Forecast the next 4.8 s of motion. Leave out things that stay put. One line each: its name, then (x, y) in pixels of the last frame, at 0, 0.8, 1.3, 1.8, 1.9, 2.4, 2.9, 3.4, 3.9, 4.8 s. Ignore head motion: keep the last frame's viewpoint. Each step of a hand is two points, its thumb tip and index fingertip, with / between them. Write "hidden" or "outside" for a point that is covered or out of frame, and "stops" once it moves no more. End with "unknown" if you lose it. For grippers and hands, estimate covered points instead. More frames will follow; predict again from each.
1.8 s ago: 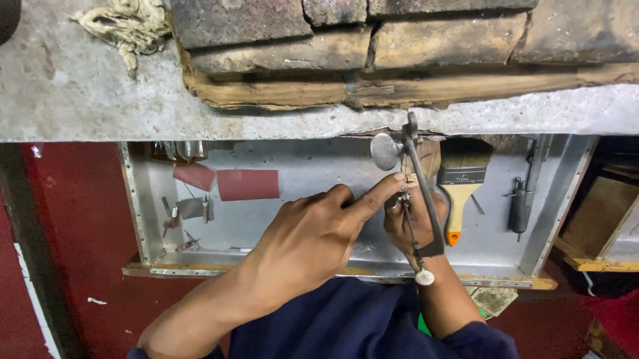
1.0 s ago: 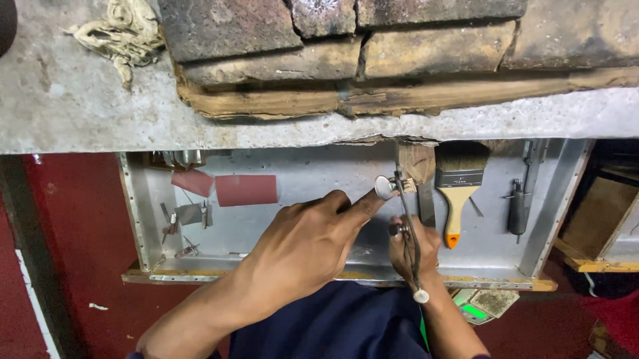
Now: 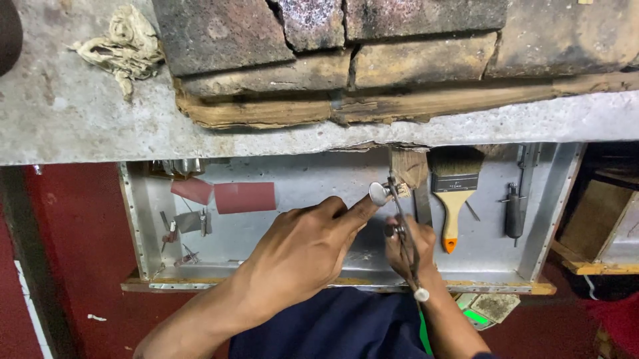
jeweler's saw: (405, 233) (404, 224) (405, 226) (406, 214) (404, 219) (411, 208) (410, 206) (423, 221) (422, 230) (414, 232)
left hand: (352, 233)/(379, 197) (355, 232)/(381, 201) (353, 232)/(377, 202) (358, 232)/(390, 188) (357, 233)/(388, 190) (361, 230)/(390, 189) (369, 224)/(388, 188) (366, 223)/(366, 212) (369, 223)/(361, 221) (367, 222)/(366, 221)
right hand: (393, 226)/(387, 223) (399, 219)/(388, 212) (390, 215)/(389, 218) (397, 213)/(390, 203) (392, 217)/(390, 208) (399, 219)/(392, 213) (394, 216)/(388, 212) (399, 216)/(398, 206) (405, 214)/(402, 219) (401, 217)/(402, 226)

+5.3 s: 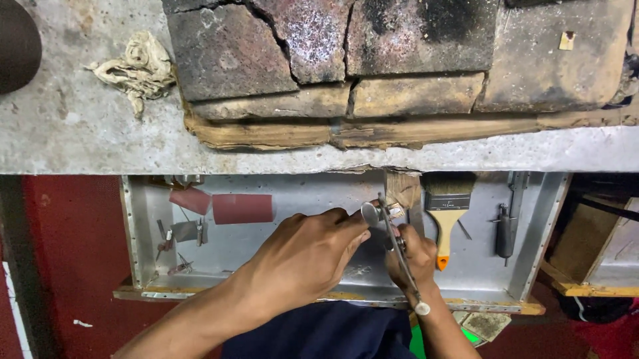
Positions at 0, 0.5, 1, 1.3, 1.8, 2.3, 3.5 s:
left hand: (362, 239)/(364, 233) (362, 238)/(367, 227) (362, 238)/(359, 239) (360, 237)/(356, 240) (360, 238)/(379, 212) (360, 240)/(369, 226) (361, 239)/(360, 233)
right hand: (396, 231)/(396, 240) (396, 234)/(400, 246) (398, 235)/(401, 244) (391, 216)/(388, 218) (386, 218)/(387, 221) (389, 221)/(387, 221) (385, 222)/(378, 211)

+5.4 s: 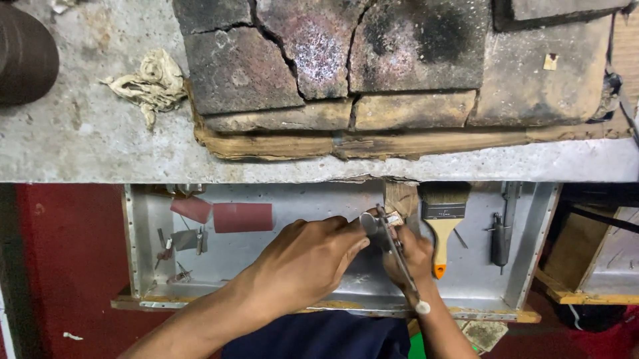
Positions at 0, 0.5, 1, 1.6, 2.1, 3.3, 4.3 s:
jeweler's saw: (398, 257) (399, 258) (399, 257) (400, 260) (398, 257) (375, 263) (380, 265)
left hand: (360, 246)/(374, 232) (362, 243)/(369, 237) (361, 243)/(360, 244) (362, 244)/(379, 220) (362, 245)/(373, 220) (362, 244)/(381, 221) (361, 245)/(369, 226)
right hand: (397, 241)/(394, 239) (397, 241)/(395, 246) (400, 244)/(396, 244) (398, 243)/(400, 252) (399, 242)/(396, 242) (383, 222)/(381, 223) (382, 227)/(393, 235)

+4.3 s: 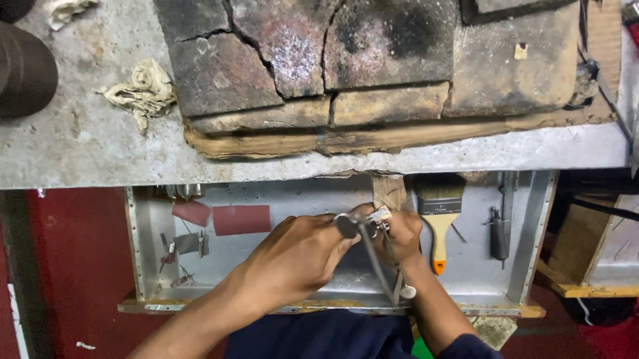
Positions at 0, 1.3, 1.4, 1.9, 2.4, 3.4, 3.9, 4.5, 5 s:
jeweler's saw: (377, 261) (379, 245) (370, 252) (426, 282) (418, 224) (487, 279) (470, 259) (517, 319) (617, 235)
dark tweezers gripping a small metal piece: (378, 215) (380, 212) (378, 214) (375, 216) (350, 228) (357, 267) (372, 291) (369, 327) (335, 271)
paintbrush with orange-tipped handle: (439, 217) (439, 217) (439, 217) (439, 217) (439, 217) (440, 253) stops
left hand: (353, 240)/(360, 221) (354, 238)/(348, 238) (352, 239)/(366, 222) (356, 247)/(372, 207) (336, 253)/(347, 215) (342, 290)/(364, 246) (352, 309)/(383, 278) (348, 351)/(375, 315) (330, 290)/(344, 248)
right hand: (378, 223)/(389, 231) (380, 226)/(385, 230) (378, 221)/(379, 221) (412, 227)/(412, 239) (431, 245)/(453, 244) (465, 283)/(464, 285) (383, 287)/(390, 250) (379, 314)/(391, 288) (473, 242)/(462, 250)

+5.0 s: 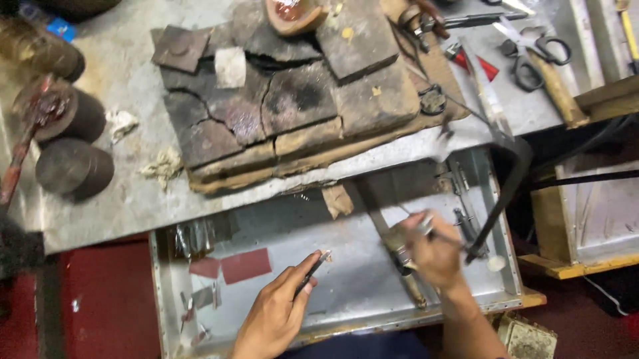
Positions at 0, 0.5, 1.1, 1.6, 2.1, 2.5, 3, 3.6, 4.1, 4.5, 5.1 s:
jeweler's saw: (494, 184) (498, 34) (534, 44) (541, 51) (545, 72) (536, 56) (444, 39) (454, 21) (426, 77) (433, 47) (436, 35)
small round black dish: (432, 102) (432, 101) (436, 102) (398, 101) stops
gray-brown lump of wax: (432, 101) (433, 100) (436, 102) (397, 100) (397, 100) (397, 100) (398, 96) (399, 96) (405, 108) stops
left hand: (310, 286)/(317, 252) (304, 278)/(309, 246) (308, 275)/(315, 244) stops
right hand: (408, 221)/(404, 231) (435, 119)/(442, 79) (427, 113)/(455, 92) (413, 129)/(430, 114) (401, 129)/(430, 113) (417, 110)/(434, 105) (398, 107)/(417, 99) (412, 85)/(429, 78) (418, 113)/(431, 95) (414, 98)/(438, 95) (407, 102)/(421, 90)

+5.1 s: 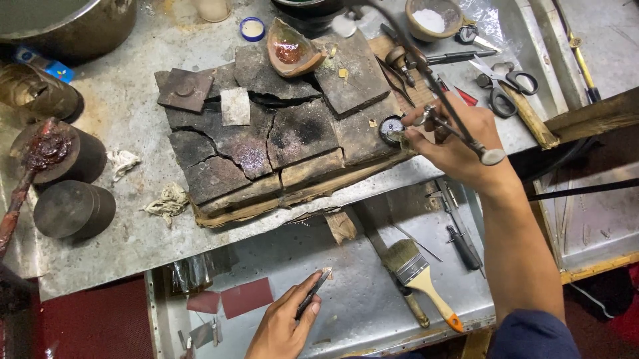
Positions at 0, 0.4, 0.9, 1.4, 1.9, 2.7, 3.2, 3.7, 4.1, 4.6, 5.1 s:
jeweler's saw: (424, 75) (408, 60) (415, 58) (440, 74) (477, 70) (433, 76) (468, 100) (439, 121) (434, 122) (434, 126) (477, 156)
dark tweezers gripping a small metal piece: (313, 291) (313, 291) (315, 292) (313, 291) (315, 292) (316, 292) (316, 293) (316, 293) (316, 293) (316, 294) (316, 276)
gray-brown lump of wax: (404, 141) (406, 140) (404, 142) (402, 129) (401, 128) (400, 129) (400, 134) stops
left hand: (316, 304)/(317, 271) (315, 304)/(315, 272) (317, 304)/(317, 271) (316, 304)/(316, 273) (316, 305)/(317, 272) (318, 306)/(318, 274) (319, 306)/(319, 274) (318, 307)/(319, 274) (319, 307)/(319, 275) (320, 306)/(319, 275) (318, 288)/(321, 256)
right hand: (402, 133)/(414, 122) (401, 115)/(424, 109) (402, 122)/(421, 116) (420, 128)/(426, 117) (416, 128)/(430, 125) (415, 130)/(421, 125) (433, 162)/(433, 158) (422, 180)/(422, 216) (420, 184)/(420, 207) (420, 187)/(421, 205) (426, 214)/(420, 207)

